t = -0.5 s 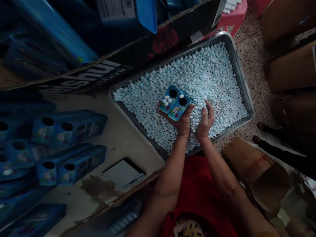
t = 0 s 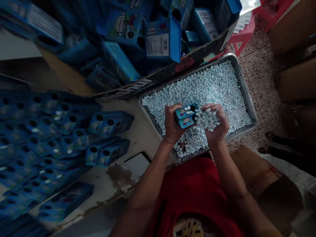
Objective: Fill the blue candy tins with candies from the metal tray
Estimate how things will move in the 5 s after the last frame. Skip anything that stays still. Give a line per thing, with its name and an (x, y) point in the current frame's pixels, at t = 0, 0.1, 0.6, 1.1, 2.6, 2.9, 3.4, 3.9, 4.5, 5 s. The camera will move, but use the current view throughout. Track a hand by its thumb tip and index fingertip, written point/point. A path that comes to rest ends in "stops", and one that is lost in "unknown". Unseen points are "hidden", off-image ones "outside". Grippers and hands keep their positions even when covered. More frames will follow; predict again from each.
pair of blue candy tins: hidden (186, 117) (183, 116) (172, 113) (167, 123) (168, 120) (169, 118) (169, 122) (167, 126) (161, 130)
right hand: (217, 110)/(213, 112) (211, 106)/(207, 108) (208, 99)/(192, 106) (192, 111)/(199, 96) (193, 123)/(184, 116) (190, 130)/(188, 121) (193, 99)/(186, 109) (168, 90)/(168, 110) (203, 114)/(198, 107) (189, 122)/(190, 113)

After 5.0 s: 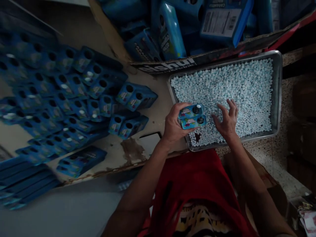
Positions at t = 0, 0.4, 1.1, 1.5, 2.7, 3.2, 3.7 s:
pair of blue candy tins: (192, 117) (186, 117) (166, 115) (188, 118) (172, 113) (152, 103) (145, 102)
left hand: (200, 125)/(191, 106) (195, 130)/(182, 106) (176, 128)/(158, 105) (192, 126)/(184, 108) (177, 121)/(161, 106) (162, 107)/(131, 104) (186, 25)/(158, 4)
right hand: (212, 115)/(215, 106) (200, 112)/(203, 95) (216, 97)/(217, 101) (218, 102)/(212, 118) (228, 112)/(229, 112) outside (188, 2)/outside

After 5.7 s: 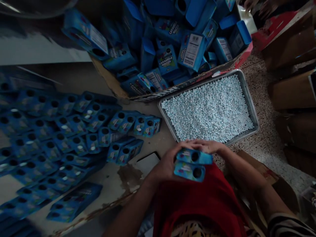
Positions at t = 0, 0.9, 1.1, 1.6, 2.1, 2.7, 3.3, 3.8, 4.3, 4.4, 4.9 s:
pair of blue candy tins: (190, 165) (183, 116) (192, 114) (200, 115) (197, 124) (193, 125) (204, 115) (192, 116) (194, 121) (193, 122) (191, 121)
left hand: (190, 183)/(191, 152) (187, 116)/(174, 110) (196, 114)/(187, 109) (210, 125)/(195, 109) (204, 132)/(196, 118) (202, 131)/(193, 117) (213, 119)/(197, 112) (200, 126)/(190, 108) (200, 127)/(193, 114) (199, 127)/(192, 114) (199, 129)/(189, 113)
right hand: (189, 138)/(190, 139) (226, 109)/(225, 102) (215, 112)/(212, 106) unknown

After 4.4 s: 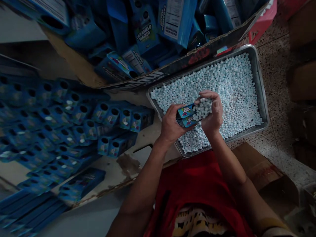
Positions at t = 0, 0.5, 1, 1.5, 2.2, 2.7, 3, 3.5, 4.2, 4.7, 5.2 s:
pair of blue candy tins: (188, 116) (183, 116) (180, 119) (182, 124) (177, 128) (173, 135) (180, 133) (182, 130) (170, 140) (131, 163) (134, 137)
blue candy tin: (176, 20) (176, 20) (176, 20) (176, 20) (176, 20) (176, 20) (176, 20) (176, 20) (176, 20) (176, 20) (186, 2)
left hand: (195, 123)/(186, 107) (193, 126)/(182, 106) (186, 126)/(176, 111) (185, 133)/(179, 118) (187, 134)/(174, 118) (184, 143)/(169, 125) (184, 140)/(175, 126) (188, 133)/(177, 122) (183, 146)/(164, 132) (152, 158)/(128, 153) (149, 143)/(124, 141)
right hand: (216, 99)/(203, 98) (210, 107)/(203, 95) (205, 102)/(207, 104) (188, 103)/(185, 116) (212, 122)/(218, 110) (191, 120)/(194, 117) (197, 118)/(198, 124) (206, 115)/(207, 131) (220, 123)/(227, 113) (210, 99)/(215, 91) outside

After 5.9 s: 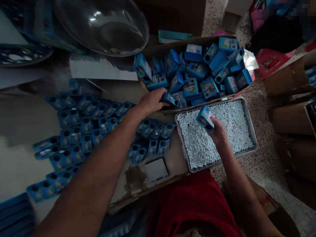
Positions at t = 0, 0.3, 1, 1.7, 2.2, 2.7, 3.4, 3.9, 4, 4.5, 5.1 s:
blue candy tin: (170, 99) (178, 115) (202, 143) (186, 145) (196, 140) (206, 135) (200, 135) (196, 138) (196, 134) (207, 124) (202, 131)
blue candy tin: (206, 118) (210, 130) (200, 152) (187, 153) (196, 148) (205, 143) (200, 142) (196, 142) (196, 141) (205, 131) (202, 139)
left hand: (170, 106)/(165, 96) (180, 120)/(166, 109) (206, 161)/(200, 141) (192, 154)/(187, 140) unknown
right hand: (210, 117)/(212, 117) (210, 128)/(212, 129) (202, 147)/(202, 148) (207, 132)/(204, 127) (219, 139)/(219, 130) (229, 128)/(223, 127) (215, 124)/(207, 126) (195, 142)/(192, 129) (201, 140)/(198, 125) (219, 119)/(217, 116) (224, 129)/(219, 131)

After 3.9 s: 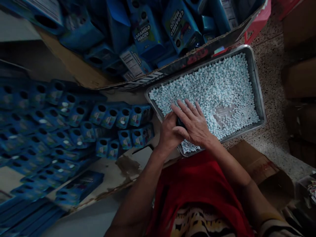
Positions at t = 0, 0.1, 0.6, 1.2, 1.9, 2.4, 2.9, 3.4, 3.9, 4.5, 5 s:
blue candy tin: (180, 120) (179, 116) (194, 99) (189, 110) (175, 108) (194, 104) (187, 111) (175, 106) (173, 119) (180, 118) (187, 118)
blue candy tin: (182, 126) (183, 124) (194, 108) (193, 119) (180, 116) (195, 113) (190, 120) (179, 114) (179, 128) (184, 128) (191, 126)
left hand: (190, 125)/(182, 115) (189, 123)/(179, 110) (200, 117)/(193, 98) (193, 123)/(188, 108) (191, 119)/(175, 104) (200, 122)/(194, 101) (187, 122)/(185, 108) (189, 115)/(173, 103) (185, 130)/(172, 114) (194, 135)/(178, 114) (195, 128)/(184, 114)
right hand: (169, 130)/(166, 109) (178, 128)/(174, 102) (211, 89)/(209, 84) (217, 105)/(210, 108) (187, 130)/(182, 107) (213, 106)/(209, 100) (205, 104)/(197, 109) (176, 133)/(178, 110) (186, 97)/(191, 93) (224, 97)/(213, 105) (199, 107)/(195, 120)

